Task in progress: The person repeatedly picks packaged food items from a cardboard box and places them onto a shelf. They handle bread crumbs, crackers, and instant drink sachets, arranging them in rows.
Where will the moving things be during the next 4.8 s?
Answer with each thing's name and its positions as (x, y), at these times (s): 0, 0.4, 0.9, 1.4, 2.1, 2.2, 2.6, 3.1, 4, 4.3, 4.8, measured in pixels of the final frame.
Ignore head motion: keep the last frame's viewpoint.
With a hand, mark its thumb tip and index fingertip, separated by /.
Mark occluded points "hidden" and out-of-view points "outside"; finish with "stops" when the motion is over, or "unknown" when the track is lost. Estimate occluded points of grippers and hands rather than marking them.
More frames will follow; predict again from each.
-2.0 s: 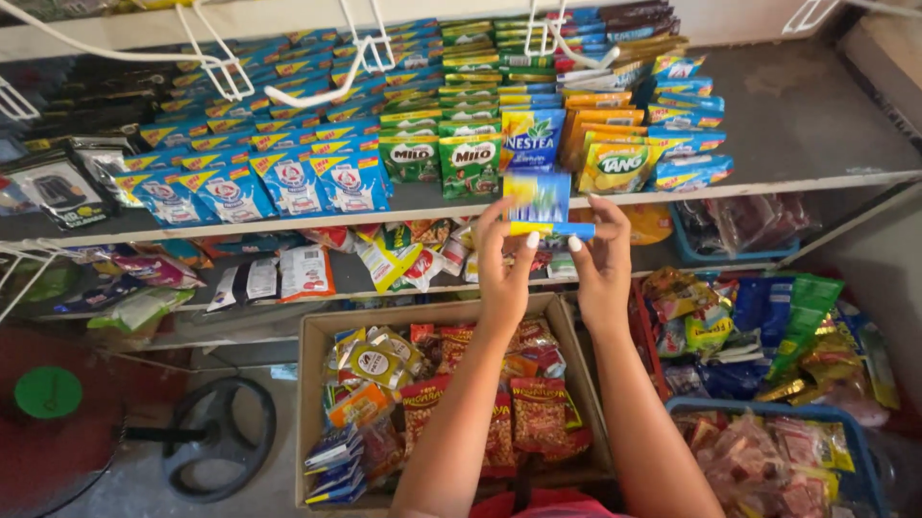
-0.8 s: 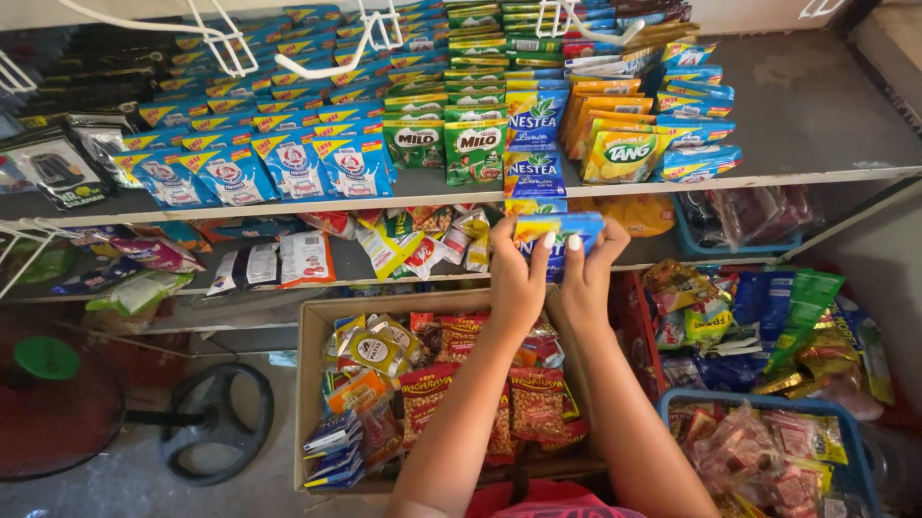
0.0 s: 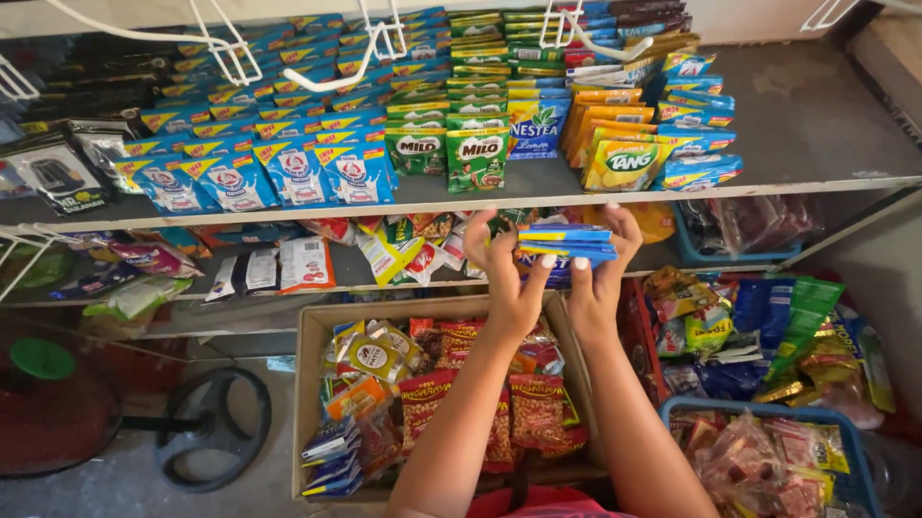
blue Nestea lemon sachet strip: (565, 252) (498, 263) (389, 392) (349, 434) (348, 423) stops
blue Nestea lemon sachet strip: (536, 127) (536, 127) (536, 127) (536, 127) (536, 127) (536, 127) (536, 127) (591, 111) (631, 203) (655, 205) (642, 217)
left hand: (549, 255)/(522, 230) (492, 262)/(448, 233) (371, 392)/(348, 374) (372, 470)/(350, 450) (432, 365)/(429, 349) (474, 332)/(473, 314) (588, 169)/(585, 140) (566, 146)/(539, 122) (572, 209)/(562, 203) (581, 225)/(564, 218) (585, 228)/(562, 204)
right hand: (579, 250)/(601, 218) (516, 261)/(547, 220) (404, 411)/(397, 378) (366, 420)/(349, 400) (443, 348)/(432, 330) (494, 308)/(481, 294) (601, 172)/(608, 133) (573, 167)/(591, 131) (619, 217)/(619, 209) (630, 229)/(640, 218) (606, 231)/(633, 209)

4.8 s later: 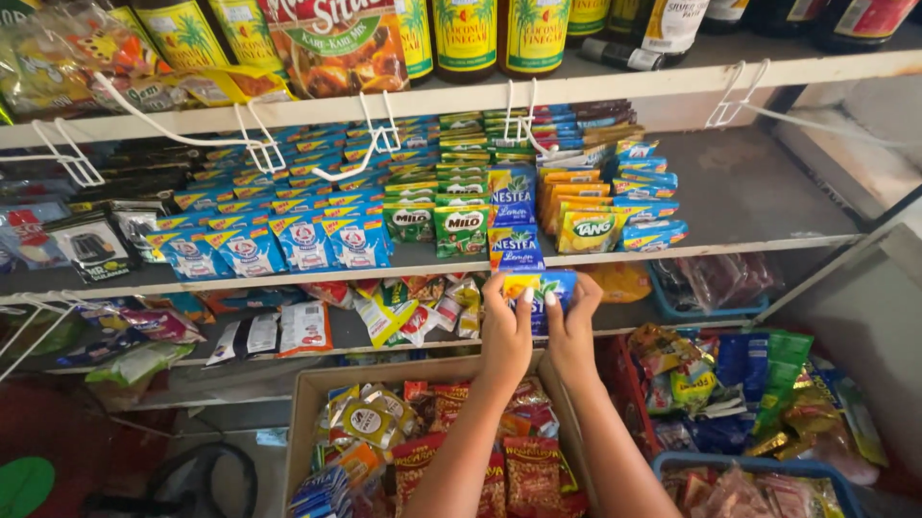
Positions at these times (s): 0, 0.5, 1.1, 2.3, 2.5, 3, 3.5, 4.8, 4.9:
blue Nestea lemon sachet strip: (533, 285) (522, 293) (542, 293) (535, 282) (498, 289) (387, 392) (332, 425) (338, 458) (338, 458)
left hand: (528, 294)/(507, 273) (518, 290)/(486, 282) (527, 289)/(506, 275) (525, 278)/(505, 248) (485, 286)/(462, 265) (395, 417)/(350, 362) (364, 511)/(340, 479) (585, 260)/(571, 225) (591, 253)/(571, 222)
right hand: (550, 296)/(572, 275) (541, 299)/(553, 291) (563, 296)/(586, 276) (548, 276)/(573, 254) (512, 285)/(525, 261) (398, 411)/(398, 371) (346, 437)/(334, 410) (634, 264)/(636, 235) (630, 258)/(636, 222)

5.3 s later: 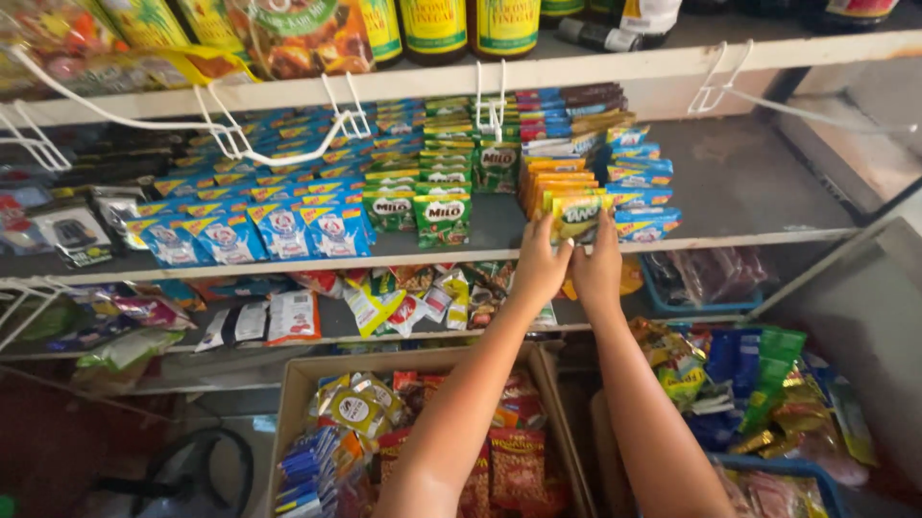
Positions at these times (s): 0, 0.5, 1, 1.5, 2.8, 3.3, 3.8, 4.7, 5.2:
yellow Tang sachet strip: (579, 216) (564, 273) (569, 283) (574, 291) (373, 422) (279, 444) (312, 434) stops
orange Tang sachet strip: (559, 180) (559, 180) (559, 180) (559, 180) hidden hidden hidden (567, 214) (569, 239)
left hand: (569, 239)/(546, 205) (551, 261)/(535, 254) (546, 290)/(540, 280) (535, 268)/(551, 262) (364, 432)/(348, 403) (315, 511)/(290, 493) (343, 445)/(321, 421) (553, 263)/(558, 240) (558, 259)/(556, 247)
right hand: (580, 244)/(606, 208) (591, 266)/(598, 258) (590, 294)/(607, 286) (594, 292)/(628, 265) (389, 423)/(381, 401) (304, 449)/(274, 444) (364, 402)/(342, 384) (602, 265)/(600, 235) (593, 256)/(593, 250)

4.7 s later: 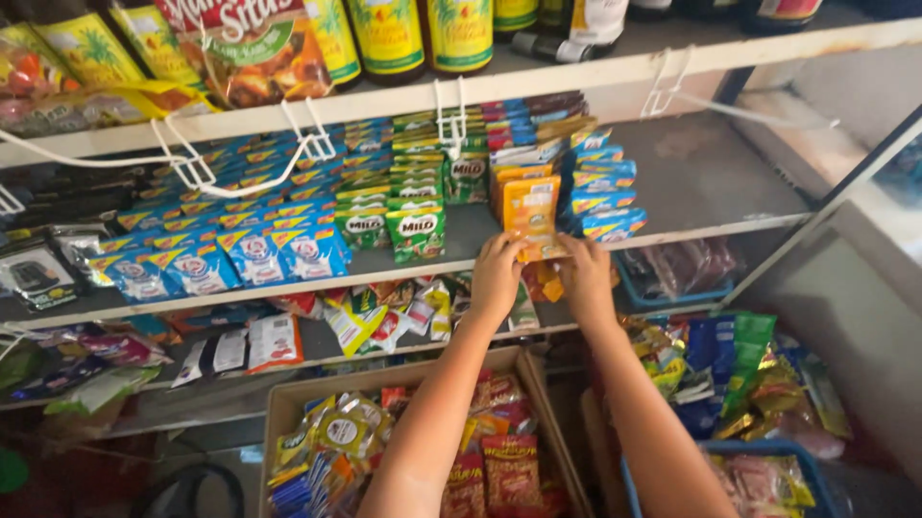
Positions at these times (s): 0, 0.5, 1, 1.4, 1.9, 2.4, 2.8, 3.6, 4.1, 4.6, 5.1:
orange Tang sachet strip: (530, 216) (533, 241) (530, 268) (539, 263) (535, 279) (540, 273) (545, 284) (515, 280) (394, 354) (311, 415) (294, 415)
left hand: (519, 266)/(523, 242) (523, 262)/(520, 250) (522, 271)/(503, 258) (536, 271)/(515, 252) (487, 266)/(497, 261) (537, 273)/(505, 253) (469, 269)/(462, 259) (506, 286)/(475, 261) (379, 373)/(355, 349) (316, 457)/(275, 432) (313, 459)/(291, 440)
right hand: (568, 265)/(562, 236) (557, 257)/(557, 251) (553, 274)/(553, 268) (569, 266)/(575, 258) (558, 271)/(569, 257) (566, 273)/(570, 262) (560, 276)/(579, 259) (521, 275)/(547, 249) (393, 370)/(403, 326) (313, 428)/(315, 390) (330, 427)/(306, 400)

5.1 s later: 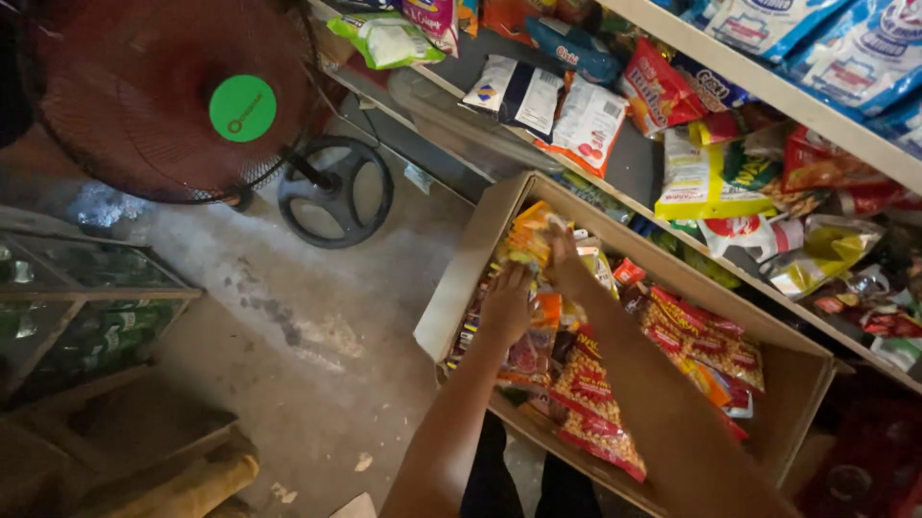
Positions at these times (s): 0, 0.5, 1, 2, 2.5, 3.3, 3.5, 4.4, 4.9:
orange Tang sachet strip: (533, 235) (557, 253) stops
left hand: (535, 300)/(528, 264) (638, 310)/(648, 265) outside outside outside outside outside outside outside
right hand: (545, 270)/(544, 225) (641, 292)/(641, 260) outside outside outside outside outside outside outside

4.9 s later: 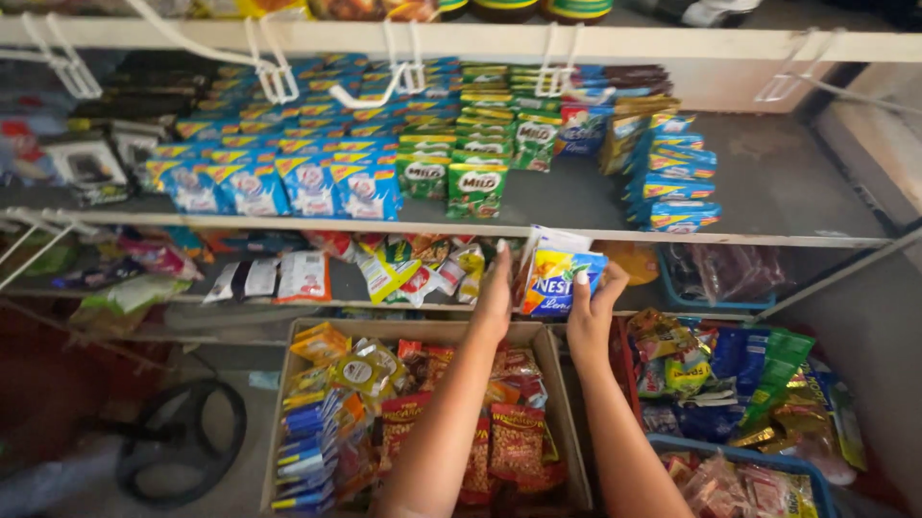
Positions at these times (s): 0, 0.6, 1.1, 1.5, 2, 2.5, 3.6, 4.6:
white-backed Nestea sachet strip: (560, 278) (429, 355) (334, 439) (353, 484) hidden hidden hidden hidden
light blue Bear Brand sachet strip: (673, 181) (673, 181) (673, 181) (673, 181) (673, 181) (673, 181) (651, 261) (644, 299)
left hand: (498, 248)/(527, 249) (432, 352)/(411, 351) (349, 444)/(329, 423) (353, 490)/(354, 486) (398, 319)/(398, 300) (601, 252)/(602, 224) (627, 260)/(617, 252) (623, 272)/(636, 272)
right hand: (584, 276)/(599, 262) (445, 356)/(445, 344) (367, 450)/(358, 417) (382, 482)/(364, 474) (460, 350)/(449, 326) (699, 250)/(738, 231) (673, 276)/(692, 267) (659, 303)/(676, 303)

